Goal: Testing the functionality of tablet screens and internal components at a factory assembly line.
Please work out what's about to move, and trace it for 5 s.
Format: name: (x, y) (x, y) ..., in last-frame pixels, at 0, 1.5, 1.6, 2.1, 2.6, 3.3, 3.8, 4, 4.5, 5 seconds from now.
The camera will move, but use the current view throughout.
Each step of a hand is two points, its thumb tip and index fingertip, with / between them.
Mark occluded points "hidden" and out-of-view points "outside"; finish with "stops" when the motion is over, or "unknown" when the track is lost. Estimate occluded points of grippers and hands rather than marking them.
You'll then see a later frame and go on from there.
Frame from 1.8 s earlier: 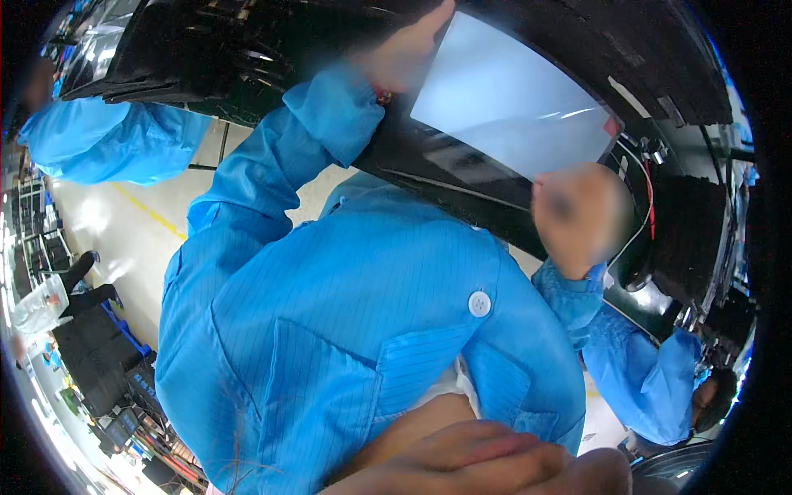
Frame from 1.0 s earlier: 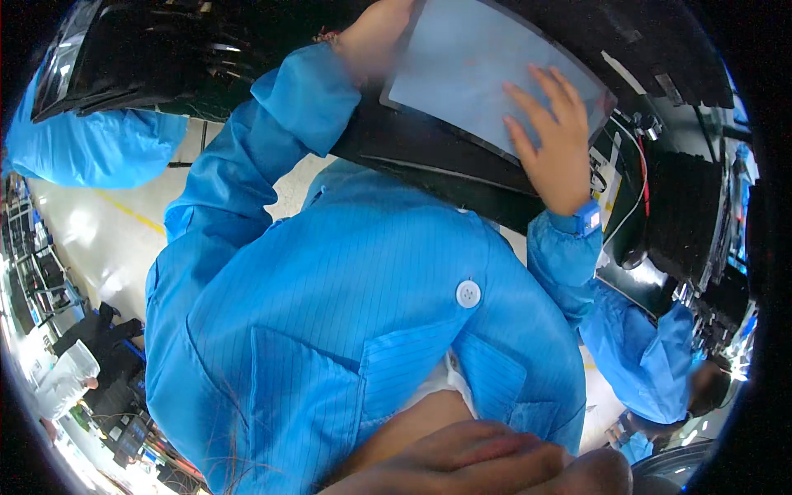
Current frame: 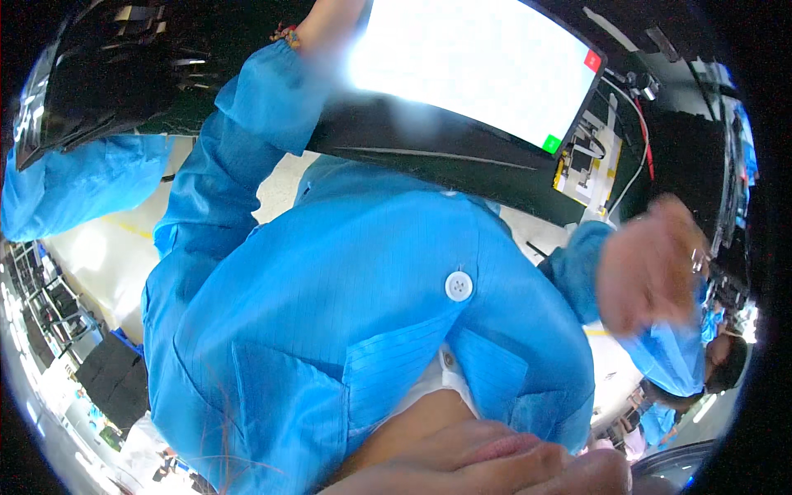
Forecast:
tablet screen with protective film: (476, 64) (458, 49) (453, 48) (441, 45) (438, 40) (449, 40) stops
black cable with plug: hidden (610, 95) (584, 86) (575, 87) (560, 97) (557, 79) (556, 93) stops
black computer mouse: (640, 213) (640, 213) (640, 213) (640, 213) (640, 213) (640, 213) (647, 198) (648, 197) (651, 216) (651, 216)
right hand: (701, 312)/(673, 339) (596, 89)/(598, 80) (578, 83)/(586, 70) (581, 90)/(584, 79) (567, 107)/(571, 91) (565, 97)/(569, 80) (644, 182)/(653, 178) (645, 183)/(654, 178) (598, 118)/(604, 97) (556, 100)/(563, 83)

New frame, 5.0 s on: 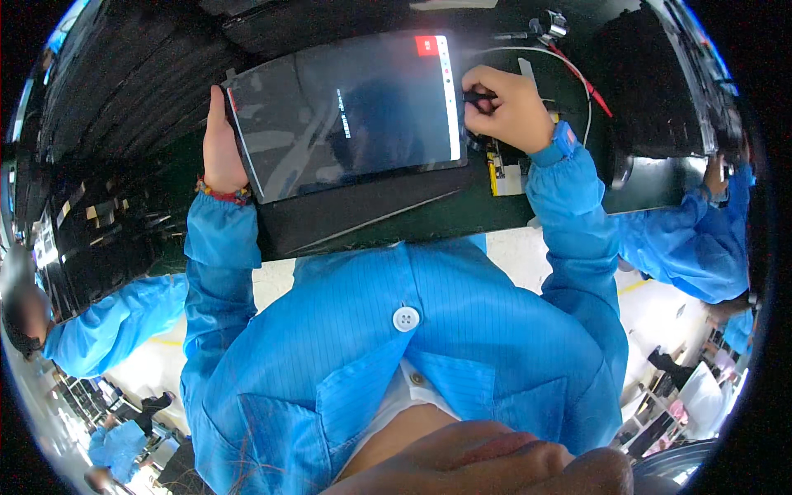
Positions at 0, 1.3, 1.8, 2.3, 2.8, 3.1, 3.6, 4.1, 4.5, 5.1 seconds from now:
tablet screen with protective film: (348, 109) (340, 111) (337, 112) (302, 94) (390, 84) (342, 113) (356, 110) (355, 107) (351, 108) (344, 109)
black cable with plug: (478, 98) (468, 92) (468, 82) hidden hidden hidden (500, 84) (489, 89) (484, 94) (504, 60)
black computer mouse: (621, 171) (621, 171) (621, 171) (621, 171) (621, 171) (619, 140) (623, 140) (620, 169) stops
left hand: (220, 91)/(269, 80) (204, 98)/(248, 78) (207, 92)/(247, 77) (197, 88)/(231, 78) (271, 80)/(326, 86) (214, 94)/(258, 80) (222, 90)/(264, 78) (223, 86)/(269, 76) (222, 87)/(268, 77) (216, 92)/(263, 81)
right hand: (463, 111)/(464, 89) (471, 100)/(465, 91) (463, 98)/(460, 92) (527, 177)/(525, 163) (525, 150)/(519, 136) (609, 126)/(621, 112) (617, 129)/(625, 119) (470, 102)/(468, 79) (472, 106)/(468, 85) (484, 61)/(489, 42)

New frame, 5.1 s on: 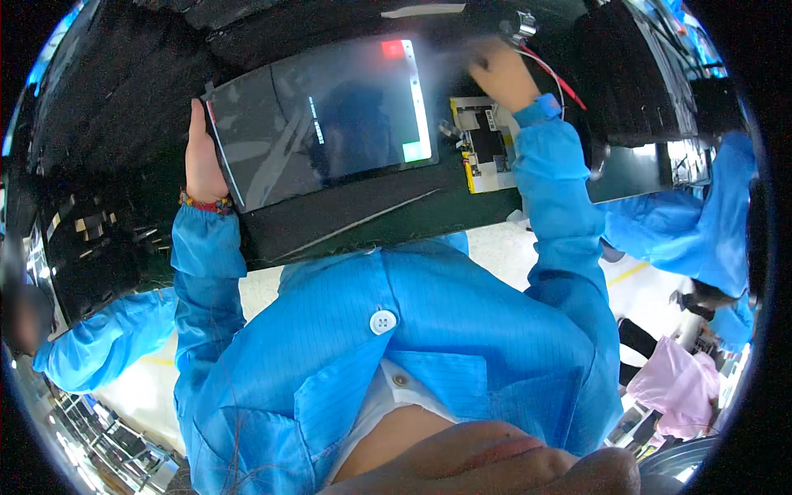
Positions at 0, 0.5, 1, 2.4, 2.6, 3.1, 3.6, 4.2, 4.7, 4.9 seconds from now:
tablet screen with protective film: (322, 118) (312, 120) (302, 124) (327, 115) stops
white USB cable: (548, 69) (554, 81) (556, 85) (533, 75) (534, 76) (524, 51) (545, 63) stops
black cable with plug: (478, 62) hidden hidden (474, 33) stops
left hand: (199, 105)/(243, 93) (189, 108)/(230, 90) (183, 113)/(216, 97) (206, 100)/(247, 92) (206, 98)/(249, 89) (204, 102)/(242, 91) (202, 102)/(244, 92) (208, 96)/(247, 86) (204, 104)/(240, 93) (202, 102)/(238, 91)
right hand: (457, 63)/(461, 45) (446, 97)/(443, 85) (437, 101)/(435, 90) (442, 105)/(439, 89) (438, 109)/(436, 90) (488, 56)/(489, 36) (486, 101)/(484, 89) (512, 92)/(508, 85) (501, 96)/(497, 90) (480, 143)/(466, 97)

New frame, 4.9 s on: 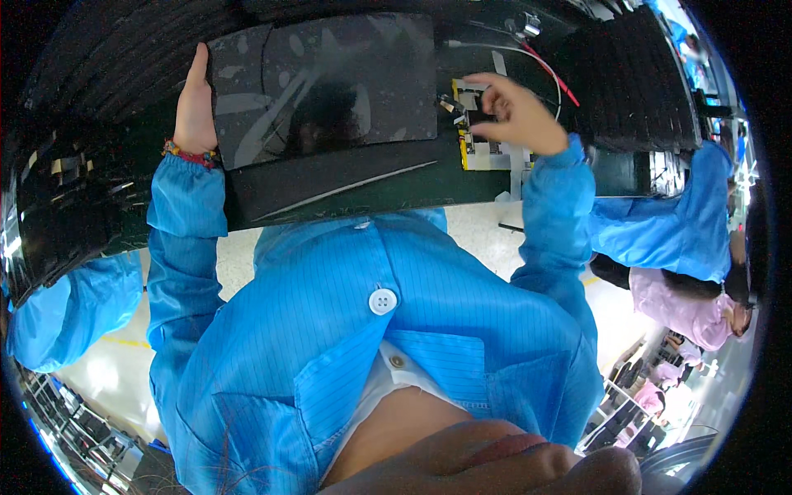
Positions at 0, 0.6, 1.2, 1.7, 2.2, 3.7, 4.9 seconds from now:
tablet screen with protective film: (324, 84) (322, 108) (324, 126) (330, 125) (327, 139) (325, 142) (321, 136)
left hand: (205, 50)/(242, 45) (196, 58)/(232, 55) (198, 73)/(238, 82) (221, 78)/(216, 111) (225, 89)/(213, 86) stops
right hand: (476, 126)/(468, 82) (462, 114)/(471, 74) (459, 113)/(467, 76) (443, 115)/(458, 111) (430, 106)/(447, 104) (470, 111)/(466, 96) (444, 118)/(453, 110)

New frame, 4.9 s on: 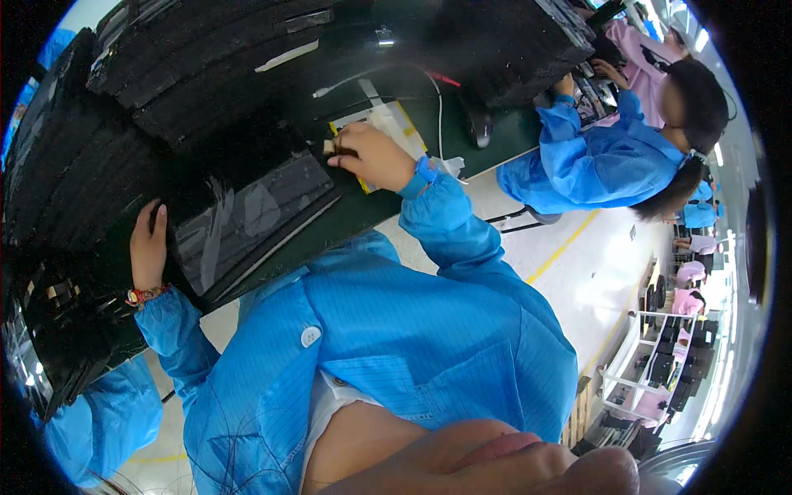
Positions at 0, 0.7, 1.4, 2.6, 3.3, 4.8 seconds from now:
tablet screen with protective film: (251, 217) (253, 217) (244, 198) (25, 327) hidden hidden
black foam pad: (272, 251) (270, 254) (277, 258) (73, 389) (53, 375) hidden
tablet screen with black frame and ribbon cables: hidden hidden (128, 19) (128, 19) (128, 19) outside
left hand: (160, 207)/(155, 200) (163, 204)/(157, 200) (185, 248)/(150, 236) unknown
right hand: (337, 160)/(342, 149) (325, 179)/(336, 151) (324, 167)/(323, 153) (128, 343)/(90, 285) (181, 274)/(143, 234) outside

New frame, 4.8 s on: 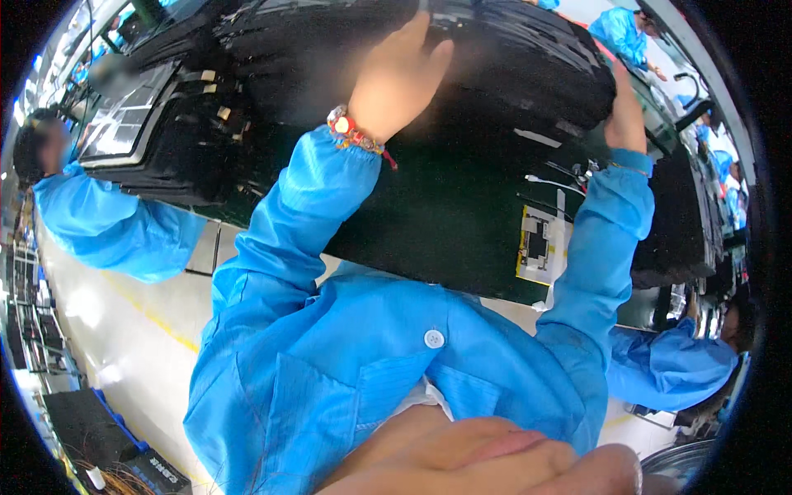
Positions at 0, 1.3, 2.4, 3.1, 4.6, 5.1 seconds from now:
tablet screen with black frame and ribbon cables: (526, 35) (451, 212) (449, 219) (470, 253) (421, 218) (404, 204)
left hand: (445, 49)/(425, 16) (359, 215)/(368, 186) (373, 217)/(395, 206) (395, 222)/(411, 219) (354, 167)/(322, 181) (314, 150)/(305, 161)
right hand: (614, 64)/(602, 65) (522, 263)/(531, 232) (529, 226)/(548, 194) (501, 273)/(493, 212) (499, 201)/(496, 194) (496, 193)/(492, 189)

